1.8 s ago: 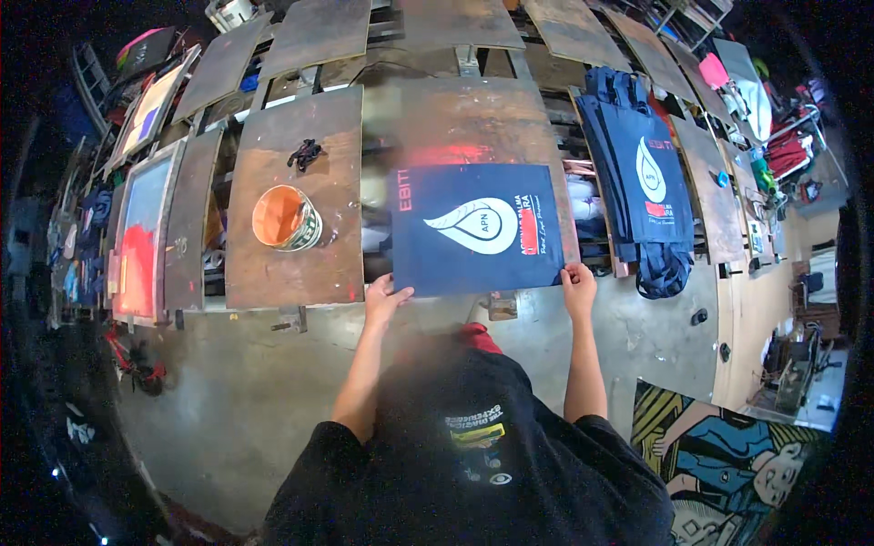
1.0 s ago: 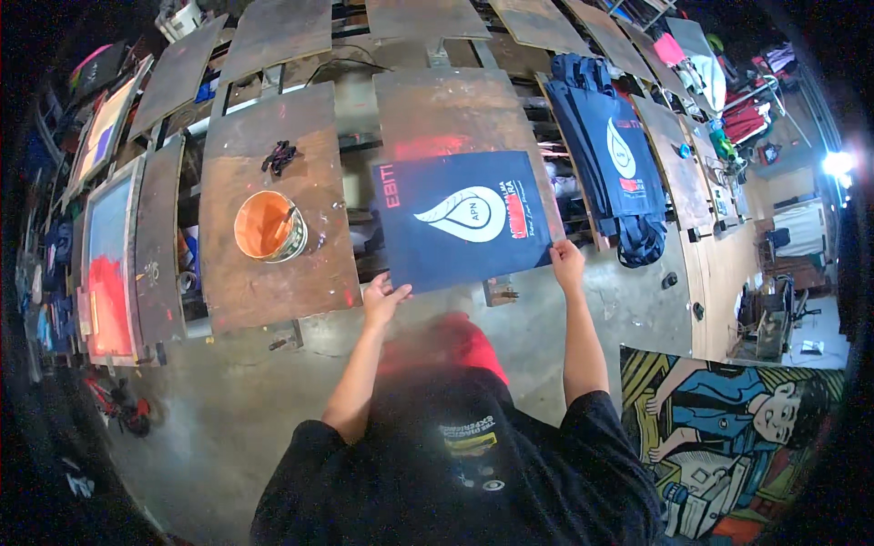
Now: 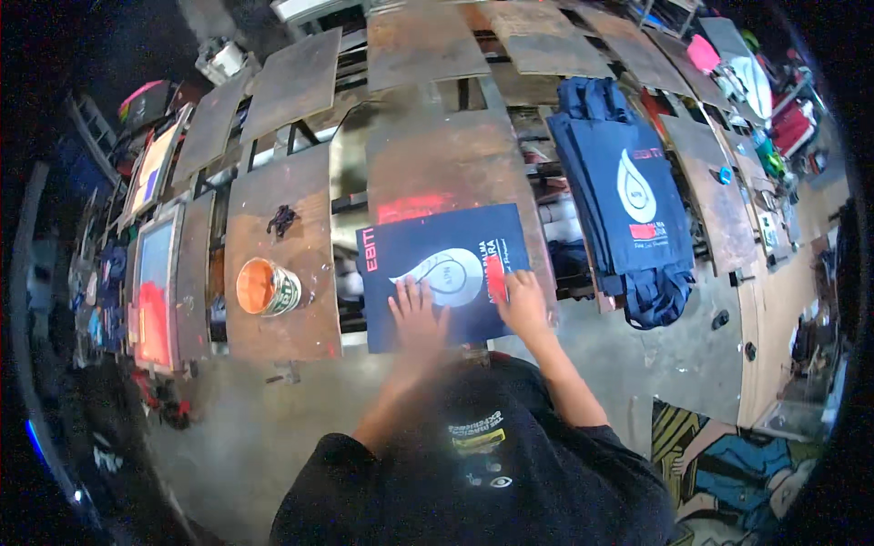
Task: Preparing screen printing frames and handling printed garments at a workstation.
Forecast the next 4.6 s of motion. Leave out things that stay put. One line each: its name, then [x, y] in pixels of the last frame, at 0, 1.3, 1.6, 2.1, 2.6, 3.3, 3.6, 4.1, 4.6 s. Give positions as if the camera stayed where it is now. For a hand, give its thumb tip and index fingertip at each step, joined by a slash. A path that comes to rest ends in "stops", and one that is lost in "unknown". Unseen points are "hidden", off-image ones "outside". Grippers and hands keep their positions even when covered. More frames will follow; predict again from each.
left hand: [448, 308]/[425, 281] [440, 309]/[419, 281] [437, 307]/[418, 279] [437, 306]/[418, 282] [363, 332]/[367, 324] [311, 518]/[301, 509] [311, 541]/[298, 525] [263, 506]/[255, 492] [224, 431]/[220, 422]
right hand: [498, 298]/[504, 282] [431, 303]/[431, 273] [438, 312]/[438, 282] [501, 347]/[499, 322] [500, 337]/[500, 317] [336, 528]/[328, 519] [320, 545]/[316, 540] [270, 498]/[271, 498] [223, 428]/[226, 430]

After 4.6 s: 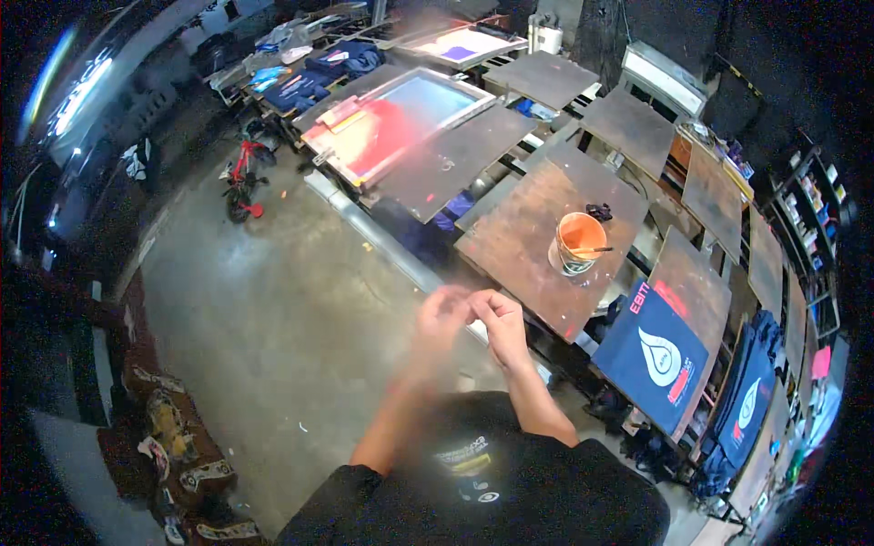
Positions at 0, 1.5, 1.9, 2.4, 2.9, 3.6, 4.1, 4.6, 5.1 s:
screen printing frame with red ink: [396, 123] [396, 123] [396, 123] [394, 134] [399, 135] [404, 135] [405, 134] [467, 180] [496, 364]
left hand: [468, 304]/[466, 291] [279, 148]/[278, 146] [316, 126]/[318, 125] [315, 124]/[315, 126] [321, 128]/[320, 141] [326, 122]/[329, 143] [324, 120]/[333, 134] [361, 134]/[371, 148] [418, 223]/[422, 245]
right hand: [475, 301]/[468, 305] [327, 146]/[325, 151] [393, 140]/[395, 142] [380, 182]/[400, 191] [374, 188]/[404, 200] [393, 175]/[401, 201] [369, 177]/[378, 185] [366, 273]/[379, 277] [336, 429]/[352, 440]

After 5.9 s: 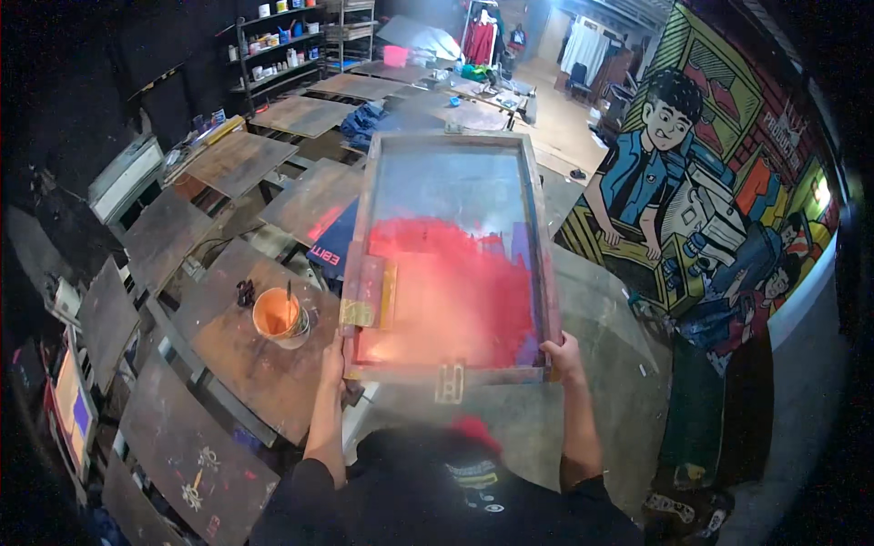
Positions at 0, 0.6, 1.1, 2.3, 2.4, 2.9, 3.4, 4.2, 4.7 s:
screen printing frame with red ink: [448, 254] [413, 211] [367, 213] [357, 213] [354, 214] [358, 218] [359, 218] [352, 219] [352, 217]
left hand: [339, 332]/[353, 333] [346, 303]/[358, 306] [342, 318]/[351, 320] [354, 302]/[358, 304] [354, 305]/[359, 308] [353, 305]/[357, 315] [350, 305]/[349, 313] [360, 290]/[357, 294] [360, 295]/[363, 293]
right hand: [545, 345]/[544, 339] [506, 245]/[500, 241] [457, 213]/[452, 215] [434, 204]/[430, 205] [432, 204]/[427, 206] [432, 203]/[428, 204] [432, 198]/[426, 200] [436, 196]/[436, 199] [435, 195]/[435, 198]

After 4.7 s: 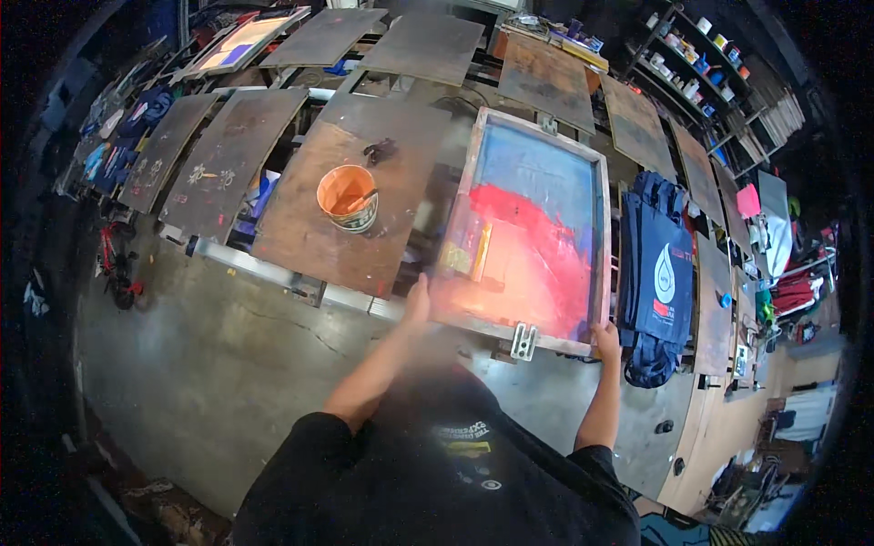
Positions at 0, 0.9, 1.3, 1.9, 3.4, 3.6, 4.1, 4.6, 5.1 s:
wooden squeegee: [467, 247] [467, 247] [467, 247] [467, 247] [521, 241] [509, 232] [486, 295] [478, 280] [499, 284]
left hand: [422, 274]/[430, 277] [408, 272]/[411, 279] [409, 277]/[407, 288] [407, 279]/[413, 289] [422, 268]/[422, 267] [434, 262]/[434, 260] [468, 287]/[461, 274] [472, 285]/[462, 268] [490, 291]/[477, 275]
right hand: [595, 321]/[592, 322] [588, 323]/[594, 319] [582, 325]/[589, 316] [591, 305]/[604, 299] [521, 262]/[531, 254] [525, 250]/[527, 243] [515, 302]/[510, 294] [505, 286]/[500, 280] [519, 296]/[521, 285]

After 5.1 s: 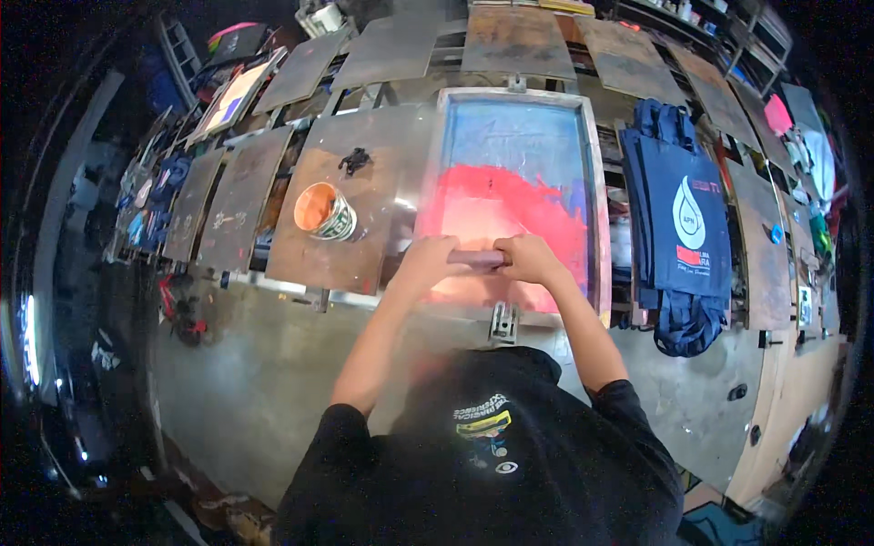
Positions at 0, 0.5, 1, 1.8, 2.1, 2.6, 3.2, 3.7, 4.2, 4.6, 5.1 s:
wooden squeegee: [477, 259] [480, 269] [494, 270] [477, 251] [469, 246] [467, 247] [484, 257] [492, 260] [484, 238] [469, 289] [462, 246]
left hand: [465, 268]/[450, 255] [460, 279]/[455, 257] [468, 272]/[469, 250] [458, 260]/[455, 238] [457, 254]/[452, 232] [454, 258]/[446, 236] [467, 265]/[463, 242] [473, 266]/[473, 241] [465, 243]/[460, 222] [446, 290]/[446, 270] [441, 252]/[439, 235]
right hand: [504, 269]/[506, 257] [491, 284]/[496, 267] [496, 285]/[508, 271] [493, 264]/[499, 247] [486, 258]/[494, 243] [487, 256]/[492, 241] [497, 268]/[505, 250] [505, 271]/[514, 254] [499, 246]/[504, 234] [492, 289]/[492, 283] [489, 249]/[489, 245]

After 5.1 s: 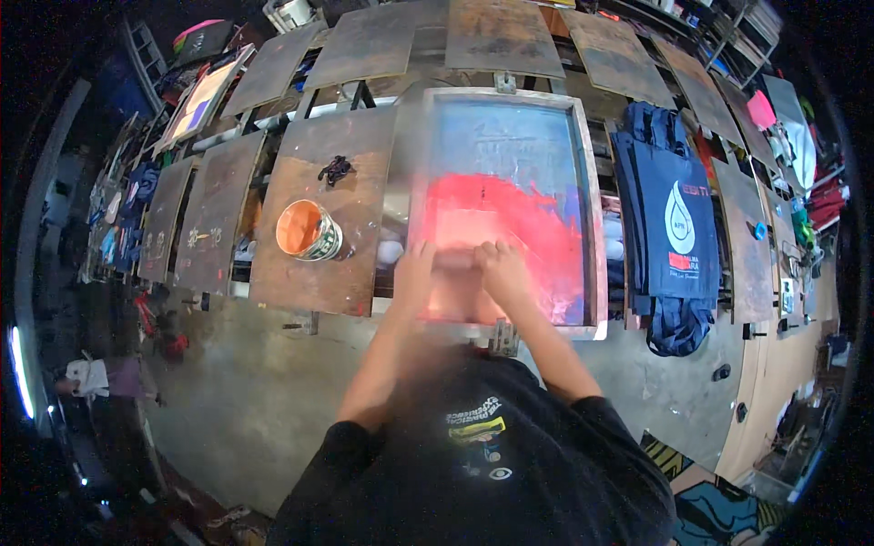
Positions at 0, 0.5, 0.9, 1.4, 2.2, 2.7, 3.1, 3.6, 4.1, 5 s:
wooden squeegee: [455, 259] [477, 292] [473, 267] [462, 240] [459, 241] [469, 280] [462, 292] [456, 289] [469, 275] [481, 266]
left hand: [435, 269]/[433, 252] [464, 303]/[455, 288] [461, 281]/[449, 267] [441, 253]/[436, 238] [437, 244]/[434, 229] [451, 286]/[450, 263] [446, 307]/[449, 278] [439, 306]/[447, 277] [453, 278]/[463, 255] [463, 264]/[475, 242]
right hand: [486, 266]/[485, 261] [502, 296]/[507, 290] [504, 270]/[501, 264] [488, 249]/[485, 243] [486, 249]/[483, 241] [478, 298]/[494, 286] [477, 311]/[494, 296] [471, 309]/[484, 293] [474, 293]/[492, 288] [493, 290]/[507, 280]

